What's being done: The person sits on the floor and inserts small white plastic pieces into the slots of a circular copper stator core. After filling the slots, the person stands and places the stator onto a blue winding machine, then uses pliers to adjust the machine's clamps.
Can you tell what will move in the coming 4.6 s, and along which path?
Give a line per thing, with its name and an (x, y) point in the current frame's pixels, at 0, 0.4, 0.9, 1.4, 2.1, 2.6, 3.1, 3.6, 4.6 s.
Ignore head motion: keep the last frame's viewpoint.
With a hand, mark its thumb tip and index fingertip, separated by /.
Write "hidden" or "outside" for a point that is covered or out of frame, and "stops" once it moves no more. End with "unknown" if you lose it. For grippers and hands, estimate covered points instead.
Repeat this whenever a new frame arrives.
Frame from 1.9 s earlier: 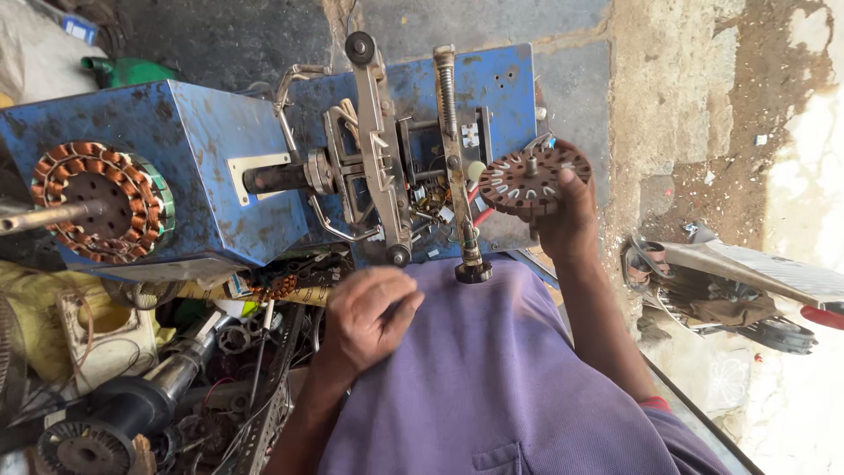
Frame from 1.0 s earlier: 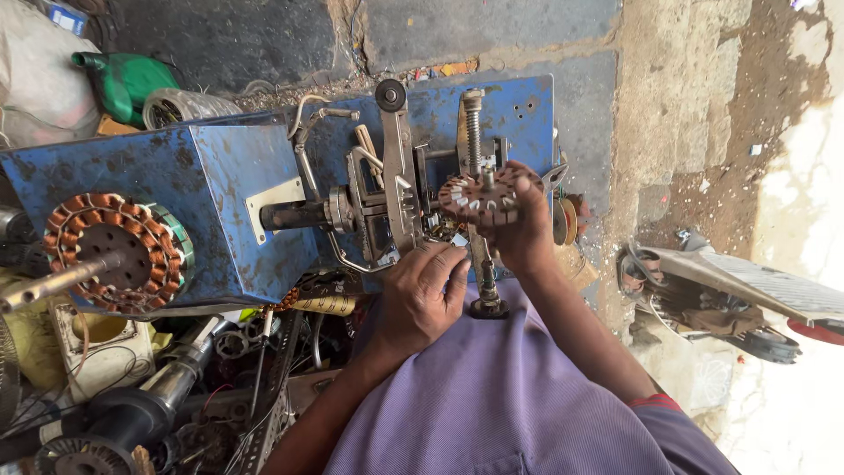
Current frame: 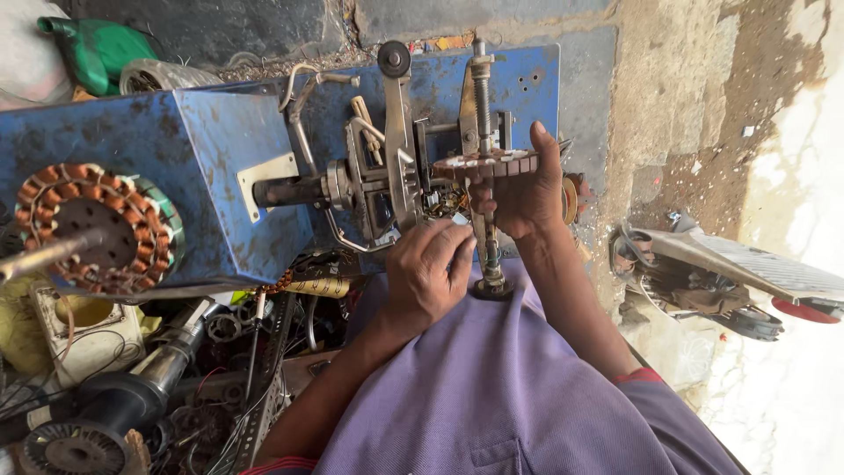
small white plastic piece: hidden hidden hidden hidden (498, 210) (509, 270) (499, 258) (507, 263) (471, 195)
left hand: (471, 239)/(464, 226) (458, 217)/(449, 180) (473, 205)/(472, 178) (468, 198)/(468, 181) (464, 203)/(467, 189) (508, 294)/(512, 274) (491, 270)/(496, 254) (504, 273)/(502, 262) (471, 201)/(478, 192)
right hand: (544, 124)/(482, 149) (563, 168)/(507, 163) (491, 230)/(476, 228) (514, 216)/(519, 208) (506, 213)/(506, 211) (516, 250)/(504, 246) (528, 248)/(522, 242) (510, 267)/(510, 259) (483, 242)/(531, 200)

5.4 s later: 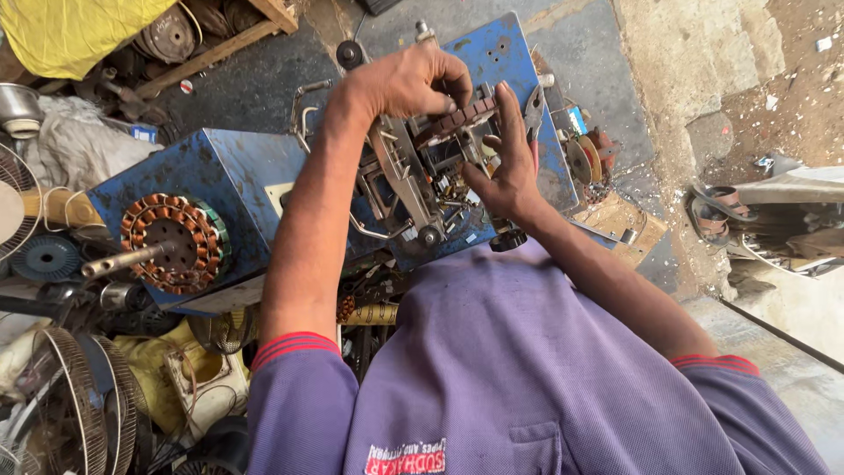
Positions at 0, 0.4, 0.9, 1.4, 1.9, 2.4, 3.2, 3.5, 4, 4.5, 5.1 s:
round slotted brown stator core: (456, 121) (456, 121) (456, 121) (456, 121) (473, 115) (468, 122) (461, 125) stops
small white plastic piece: hidden hidden hidden hidden hidden hidden hidden hidden (507, 178) (501, 184) (471, 185)
left hand: (448, 111)/(461, 108) (455, 109)/(465, 105) (457, 95)/(468, 85) (452, 104)/(460, 86) (473, 133)/(467, 82) (474, 147)/(452, 91) (446, 154)/(432, 125) (447, 156)/(432, 126) (463, 171)/(458, 158) (475, 183)/(471, 176) (468, 188)/(464, 174)
right hand: (468, 170)/(506, 91) (467, 168)/(507, 87) (465, 166)/(508, 86) (459, 166)/(503, 88) (484, 128)/(499, 86) (507, 195)/(503, 186) (496, 180)/(492, 174) (498, 178)/(493, 163) (512, 176)/(508, 172) (513, 183)/(507, 169) (510, 182)/(499, 168)

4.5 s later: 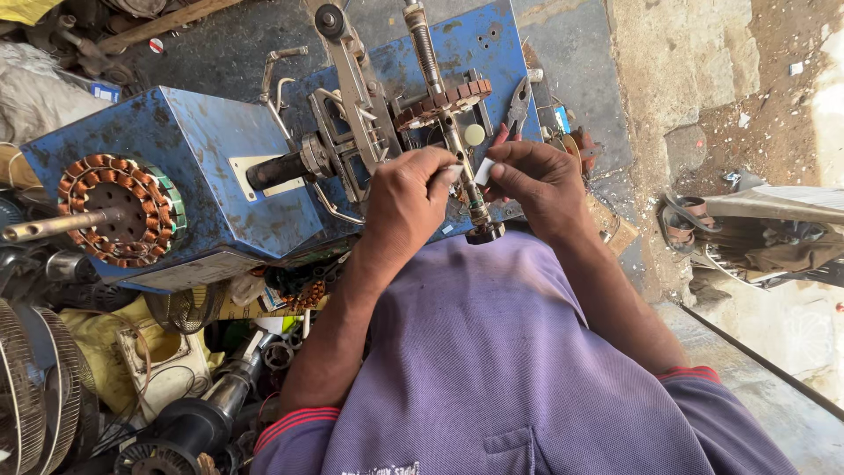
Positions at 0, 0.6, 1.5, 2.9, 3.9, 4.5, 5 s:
round slotted brown stator core: (446, 103) (446, 103) (446, 103) (446, 103) (446, 103) (457, 96) (465, 91)
small white plastic piece: (484, 170) (454, 169) (465, 155) (425, 93) hidden hidden hidden
left hand: (457, 167)/(454, 159) (450, 172)/(447, 157) (456, 161)/(455, 154) (421, 91)/(423, 85) (444, 90)/(455, 81) (450, 109)/(450, 54) (450, 99)/(448, 50)
right hand: (497, 169)/(491, 155) (493, 171)/(483, 156) (473, 168)/(476, 153) (451, 164)/(494, 78) (455, 156)/(507, 70) (453, 157)/(505, 71) (532, 155)/(532, 142)

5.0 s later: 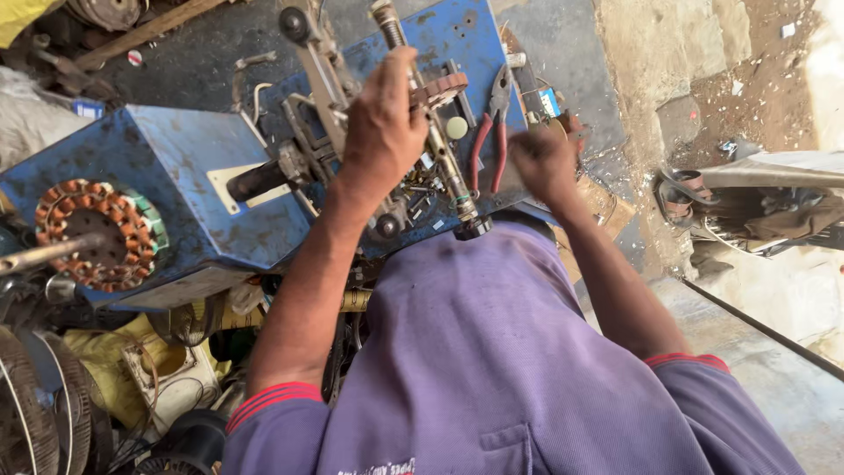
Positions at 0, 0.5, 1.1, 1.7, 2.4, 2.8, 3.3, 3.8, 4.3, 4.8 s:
round slotted brown stator core: (433, 92) (411, 112) stops
left hand: (419, 100)/(411, 52) (395, 138)/(365, 95) (404, 142)/(382, 107) (407, 143)/(382, 107) (348, 235)/(337, 223) (419, 261)/(415, 251) (441, 187)/(428, 155) (441, 175)/(423, 166) (429, 192)/(409, 181) (392, 302)/(390, 292)
right hand: (510, 148)/(509, 136) (486, 173)/(485, 159) (449, 179)/(435, 153) (454, 187)/(448, 160) (474, 230)/(468, 207) (480, 229)/(474, 206) (493, 223)/(478, 215) (519, 218)/(518, 211) (545, 228)/(543, 218) (487, 282)/(473, 244)

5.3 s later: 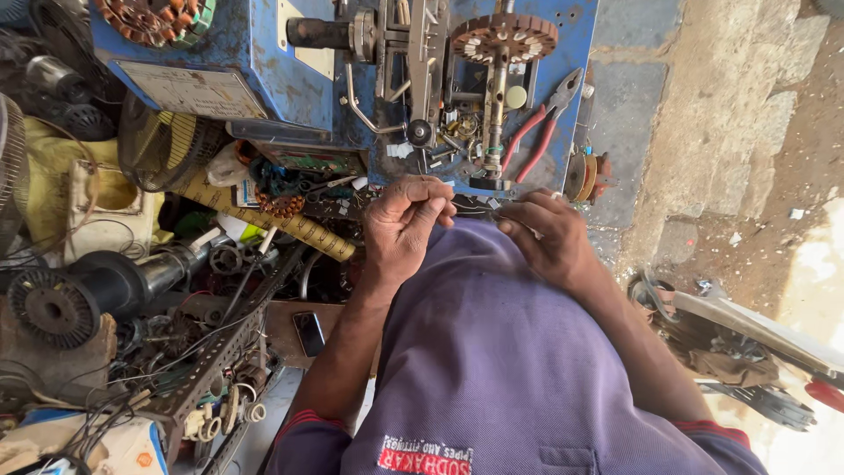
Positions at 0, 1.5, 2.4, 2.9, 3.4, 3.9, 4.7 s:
round slotted brown stator core: (504, 38) (504, 38) (504, 38) (504, 38) (504, 38) (504, 38) (579, 45)
left hand: (438, 197)/(443, 188) (571, 230)/(562, 207) (502, 144)/(498, 117) unknown
right hand: (500, 227)/(501, 213) (567, 152)/(530, 157) outside unknown

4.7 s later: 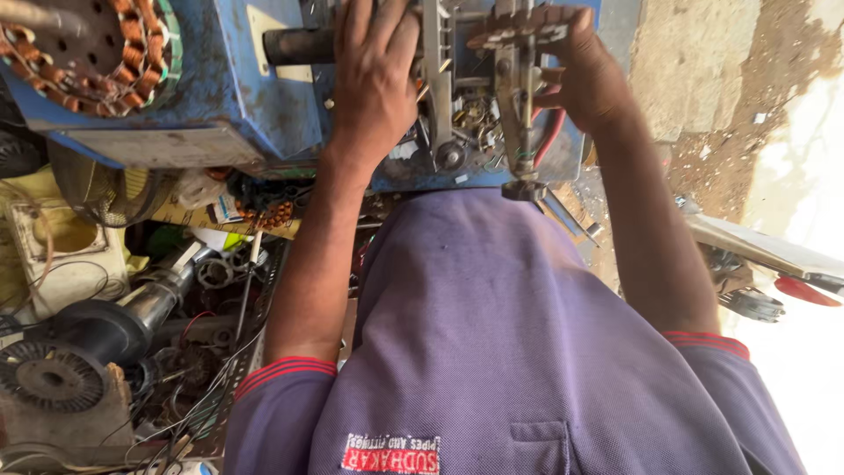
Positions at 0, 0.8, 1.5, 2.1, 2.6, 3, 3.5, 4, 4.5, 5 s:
left hand: (400, 63)/(413, 14) (401, 56)/(421, 14) (401, 65)/(415, 27) (409, 61)/(430, 34) (407, 61)/(435, 17) (415, 67)/(430, 13) (533, 121)/(533, 111) (482, 133)/(476, 143) (486, 138)/(488, 128) (485, 140)/(486, 123)
right hand: (590, 24)/(547, 15) (509, 134)/(507, 106) (537, 130)/(526, 120) (533, 156)/(547, 141) (539, 143)/(546, 128) (514, 136)/(517, 127) (547, 129)/(546, 111) (594, 98)/(604, 74) (558, 103)/(549, 78) (532, 98)/(530, 73)

